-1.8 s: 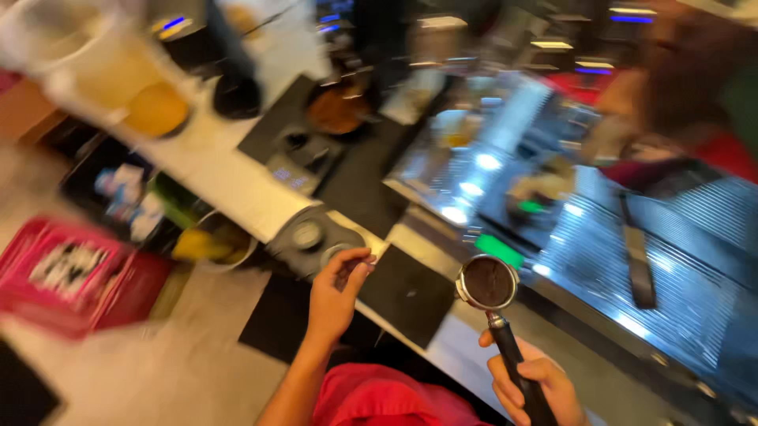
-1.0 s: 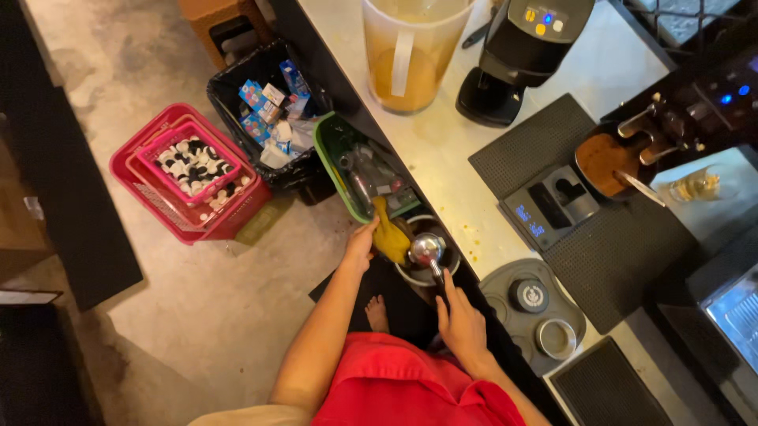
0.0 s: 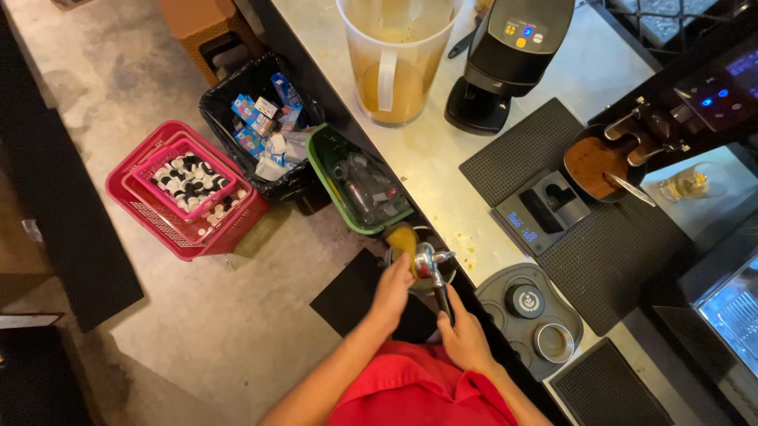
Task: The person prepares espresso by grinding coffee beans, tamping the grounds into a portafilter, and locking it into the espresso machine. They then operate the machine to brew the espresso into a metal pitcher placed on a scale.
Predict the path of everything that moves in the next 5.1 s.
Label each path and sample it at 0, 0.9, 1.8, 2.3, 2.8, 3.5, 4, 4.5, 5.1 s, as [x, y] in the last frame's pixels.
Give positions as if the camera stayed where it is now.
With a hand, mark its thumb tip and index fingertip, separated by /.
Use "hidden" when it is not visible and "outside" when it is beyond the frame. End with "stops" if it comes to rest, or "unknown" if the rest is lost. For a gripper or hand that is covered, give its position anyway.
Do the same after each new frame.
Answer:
steel portafilter with black handle: [435, 275] [438, 271] [443, 279] [444, 278] [436, 275] [438, 284] [440, 280] [434, 277] [501, 313]
yellow cleaning cloth: [403, 244] [395, 251] [416, 259] [415, 261] [390, 256] [418, 272] [416, 280] [385, 254] [398, 258]
left hand: [406, 256]/[422, 262] [389, 246]/[394, 251] [431, 281]/[434, 275] [421, 291]/[424, 263] [382, 248]/[385, 250] [409, 261]/[433, 268] [427, 295]/[415, 298] [353, 249]/[350, 256] [464, 270]/[472, 268]
right hand: [443, 316]/[443, 284] [442, 315]/[451, 279] [458, 309]/[434, 293] [455, 308]/[434, 292] [441, 314]/[448, 282] [451, 322]/[435, 299] [446, 313]/[438, 309] [440, 311]/[446, 284] [502, 334]/[511, 321]

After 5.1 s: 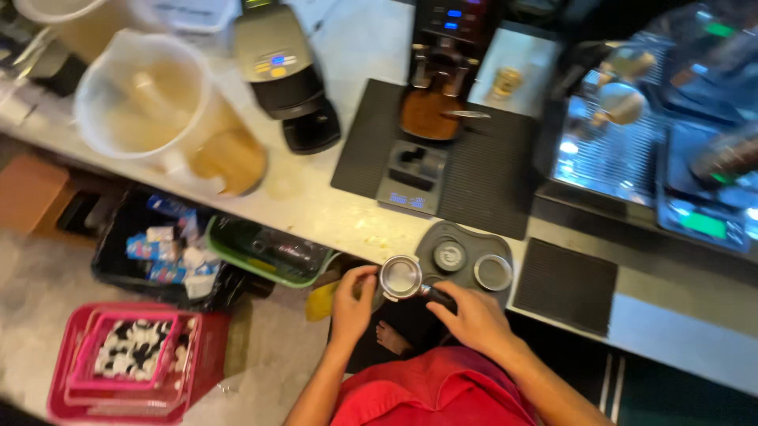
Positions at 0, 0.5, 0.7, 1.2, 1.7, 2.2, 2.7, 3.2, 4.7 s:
steel portafilter with black handle: [422, 289] [586, 301] [610, 308] [604, 305] [532, 241] [442, 161] [433, 161] stops
metal dosing ring: [493, 272] [489, 268] [497, 269] [588, 286] [504, 228] [425, 150] [413, 156] stops
left hand: [370, 278]/[376, 270] [508, 300]/[525, 266] [519, 288]/[530, 255] [619, 317]/[635, 272] [414, 214]/[420, 203] [351, 160]/[357, 154] [352, 168]/[358, 164] [359, 169]/[365, 166] [355, 165]/[359, 162]
right hand: [431, 307]/[434, 289] [594, 321]/[598, 309] [621, 326]/[622, 317] [613, 325]/[614, 310] [536, 254]/[540, 239] [444, 175]/[456, 162] [443, 180]/[452, 166] [443, 200]/[455, 173] [503, 107]/[493, 104]

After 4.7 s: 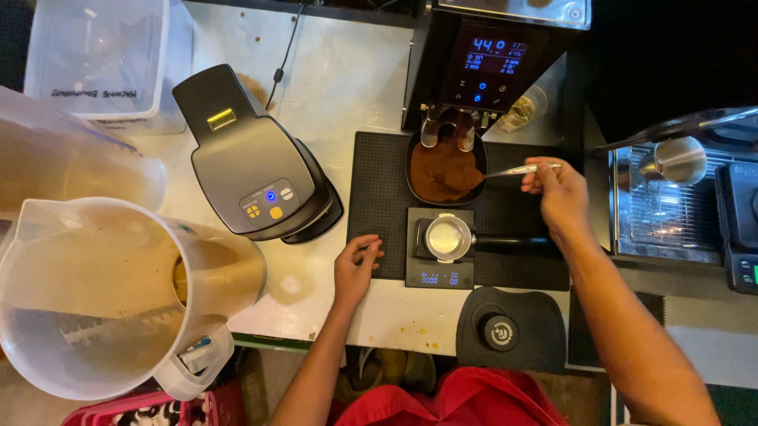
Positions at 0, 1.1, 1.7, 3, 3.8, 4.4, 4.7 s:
steel portafilter with black handle: [473, 239] [473, 239] [473, 239] [471, 241] [550, 398] [526, 392] [527, 386]
metal dosing ring: [448, 237] [448, 237] [448, 237] [446, 237] [553, 374] [571, 404] [570, 355]
metal spoon: [509, 172] [483, 176] [480, 248] [489, 168] stops
left hand: [375, 245]/[377, 238] [374, 244]/[376, 237] [374, 245]/[376, 237] [373, 249]/[375, 240] [520, 380]/[523, 361] [561, 413]/[584, 376] [564, 367]/[577, 329]
right hand: [542, 164]/[528, 160] [514, 167]/[503, 165] [512, 265]/[501, 256] [478, 230]/[484, 248] outside [522, 415]/[522, 416] [523, 416]/[523, 417]

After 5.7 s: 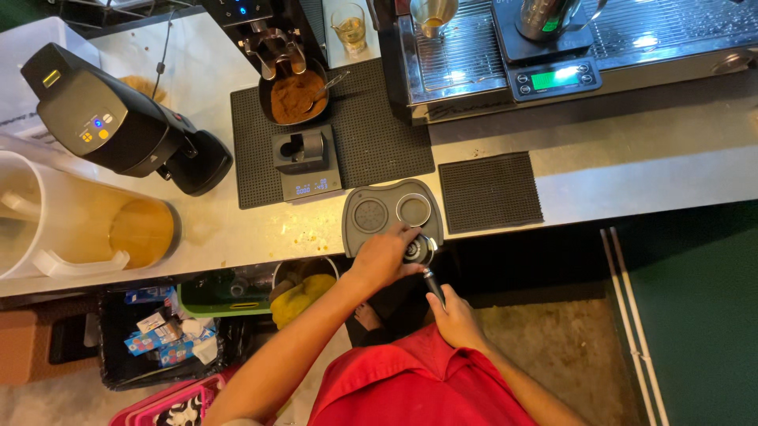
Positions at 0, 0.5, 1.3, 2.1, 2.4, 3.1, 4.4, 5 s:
steel portafilter with black handle: [426, 271] [427, 270] [426, 270] [444, 242] [479, 205] [494, 176] [523, 168] [511, 179]
round black coffee distributor with logo: [413, 248] [418, 250] [405, 239] [376, 220] stops
left hand: [422, 271]/[420, 229] [420, 269]/[430, 234] [412, 255]/[419, 222] [404, 205]/[410, 198] [495, 228]/[500, 224] [509, 190]/[519, 193] [537, 183]/[545, 176] [480, 212]/[482, 203]
right hand: [430, 296]/[438, 303] [432, 295]/[440, 301] [433, 294]/[441, 299] [452, 269]/[449, 280] [485, 239]/[472, 237] outside [548, 192]/[528, 184] [539, 198]/[527, 211]

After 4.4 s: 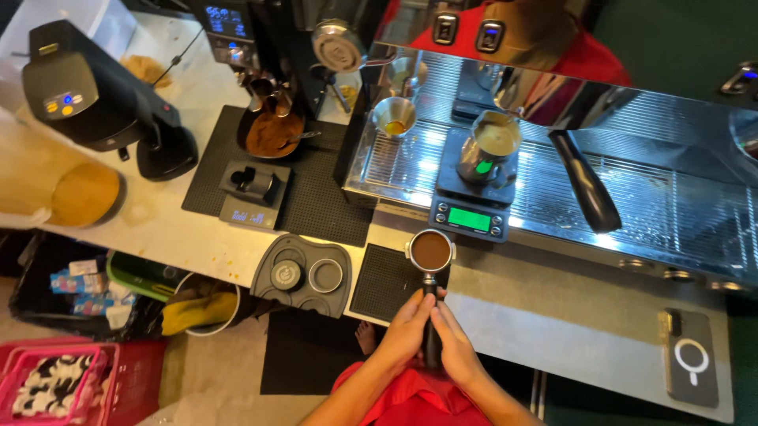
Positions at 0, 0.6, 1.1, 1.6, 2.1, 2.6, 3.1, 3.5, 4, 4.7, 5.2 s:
steel portafilter with black handle: [430, 277] [412, 284] [449, 296] [427, 280] [288, 258] [163, 244] [147, 167] [152, 155] [150, 154] [171, 235] [312, 289]
left hand: [431, 298]/[444, 293] [376, 301]/[383, 293] [371, 281]/[377, 274] [360, 282]/[366, 273] [208, 333]/[208, 320] [91, 289]/[97, 277] [76, 237]/[90, 229] [87, 237]/[103, 230] [85, 237]/[99, 230] [103, 254]/[114, 245] [216, 260]/[231, 254]
right hand: [436, 310]/[430, 293] [425, 313]/[413, 320] [452, 329]/[438, 332] [435, 309]/[424, 315] [310, 276]/[310, 285] [177, 263]/[178, 273] [151, 186]/[152, 198] [147, 169]/[153, 178] [145, 168]/[152, 177] [170, 260]/[171, 265] [294, 320]/[292, 316]

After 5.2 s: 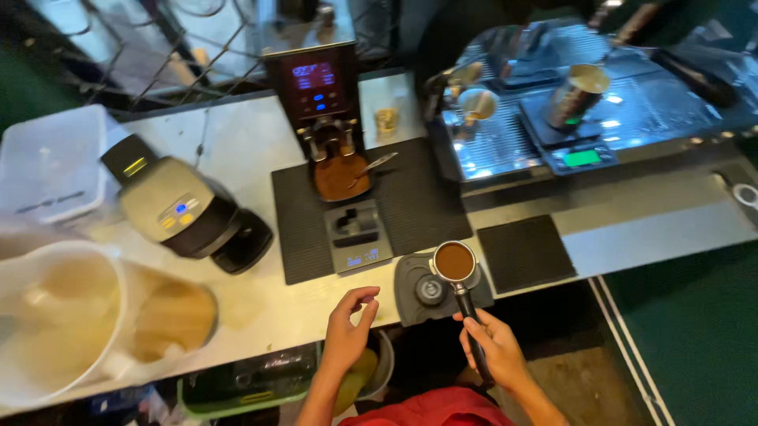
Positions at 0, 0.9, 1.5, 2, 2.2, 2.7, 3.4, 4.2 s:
steel portafilter with black handle: [459, 286] outside outside [700, 101] [700, 61] [727, 36] [734, 35] outside
left hand: [373, 304]/[379, 293] [740, 275]/[745, 274] [712, 183]/[712, 182] [639, 187]/[630, 181] [640, 189]/[631, 182] [626, 182]/[616, 176] [624, 186]/[617, 179] [653, 165]/[644, 162]
right hand: [466, 319]/[454, 321] outside outside [721, 129]/[688, 131] [708, 88]/[681, 86] [749, 51]/[707, 51] [753, 43]/[716, 47] outside

